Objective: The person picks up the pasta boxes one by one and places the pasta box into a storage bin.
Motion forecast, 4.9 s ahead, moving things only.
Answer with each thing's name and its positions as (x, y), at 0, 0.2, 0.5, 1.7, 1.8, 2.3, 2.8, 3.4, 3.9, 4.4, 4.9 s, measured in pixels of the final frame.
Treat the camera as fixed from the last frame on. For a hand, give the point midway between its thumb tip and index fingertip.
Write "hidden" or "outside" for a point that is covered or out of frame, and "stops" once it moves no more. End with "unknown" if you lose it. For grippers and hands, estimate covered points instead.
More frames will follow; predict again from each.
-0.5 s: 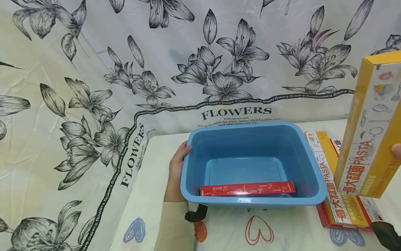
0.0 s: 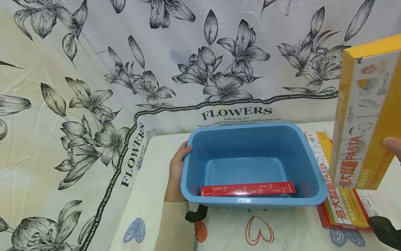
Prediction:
yellow pasta box: hidden hidden (359, 111) (282, 116) (278, 117) (262, 125) (254, 126) (245, 135) (240, 140) (238, 146) (239, 151)

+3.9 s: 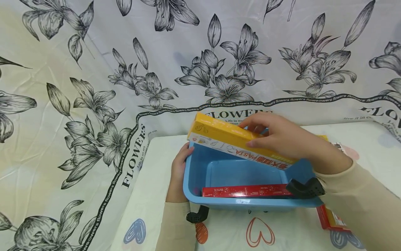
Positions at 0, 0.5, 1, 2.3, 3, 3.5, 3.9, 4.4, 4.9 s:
yellow pasta box: (243, 142) (241, 147) (241, 152) (243, 172) (243, 179) (247, 179) (249, 177) stops
right hand: (238, 137) (233, 142) (233, 147) (234, 170) (233, 178) (233, 175) (231, 172) (231, 165) (232, 161)

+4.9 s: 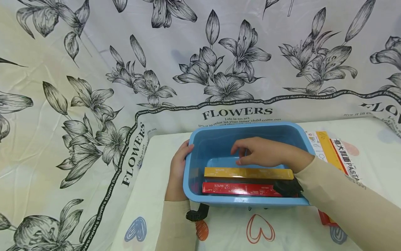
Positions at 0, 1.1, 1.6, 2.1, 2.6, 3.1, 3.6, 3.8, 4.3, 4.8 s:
right hand: (230, 161) (231, 145) (239, 130) (247, 121) (265, 121) (284, 127) (309, 133) (317, 133) (331, 139) (341, 139)

